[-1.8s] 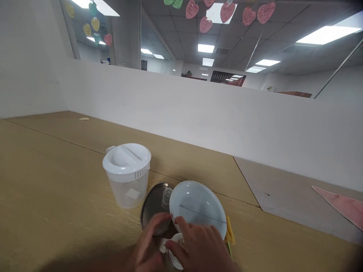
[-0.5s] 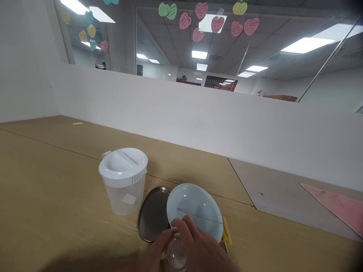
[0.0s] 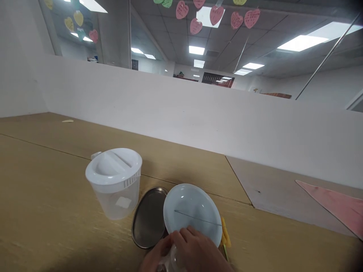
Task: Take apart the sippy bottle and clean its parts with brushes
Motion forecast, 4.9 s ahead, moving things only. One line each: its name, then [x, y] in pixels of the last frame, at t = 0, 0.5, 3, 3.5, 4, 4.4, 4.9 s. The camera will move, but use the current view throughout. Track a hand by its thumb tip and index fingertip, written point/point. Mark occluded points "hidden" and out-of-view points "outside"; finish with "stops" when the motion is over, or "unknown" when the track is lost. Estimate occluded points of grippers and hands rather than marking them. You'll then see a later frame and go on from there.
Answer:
clear sippy bottle with white handle: [169, 266] hidden [173, 265] [172, 264] [178, 262] stops
clear dome bottle cap: [176, 258] [174, 263] [181, 210] stops
white screw collar with nipple: hidden hidden hidden [180, 259] [200, 247] [217, 212] [204, 214]

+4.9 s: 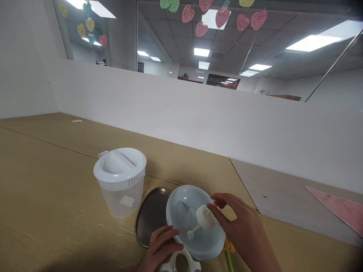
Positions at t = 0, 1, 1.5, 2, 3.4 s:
white screw collar with nipple: [206, 216] [193, 234] [189, 232] [192, 227] [181, 233]
white bottle straw: [193, 232] hidden hidden [185, 238] hidden
left hand: outside/[180, 250] outside/[181, 247] outside/[184, 254] outside/[183, 244] outside/[181, 242]
right hand: [212, 201]/[212, 202] [199, 212]/[194, 217] [194, 209]/[189, 217] [199, 208]/[194, 207] [186, 215]/[183, 216]

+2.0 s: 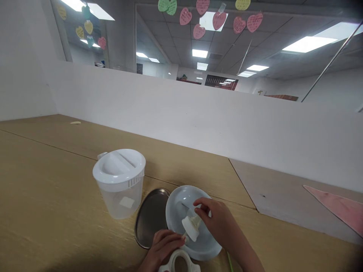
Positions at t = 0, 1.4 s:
white screw collar with nipple: [192, 227] [181, 233]
right hand: [198, 208]/[193, 207] [185, 215]/[183, 216]

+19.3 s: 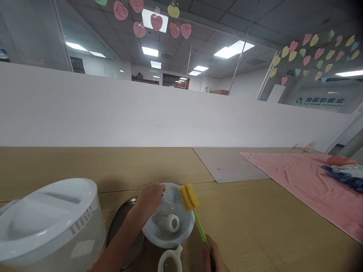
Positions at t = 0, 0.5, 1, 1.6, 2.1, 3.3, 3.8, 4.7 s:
clear dome bottle cap: [163, 221] [163, 221] [163, 221] hidden hidden outside [120, 240] [122, 249]
white bottle straw: hidden [154, 206] [131, 223] [126, 218] [126, 218] hidden hidden hidden
yellow sponge brush with green handle: hidden hidden [186, 189] [182, 195] [175, 204] [162, 218] [189, 190] [193, 188]
left hand: [161, 194]/[163, 195] [155, 198]/[160, 199] [127, 214]/[133, 207] [159, 206]/[163, 201] unknown

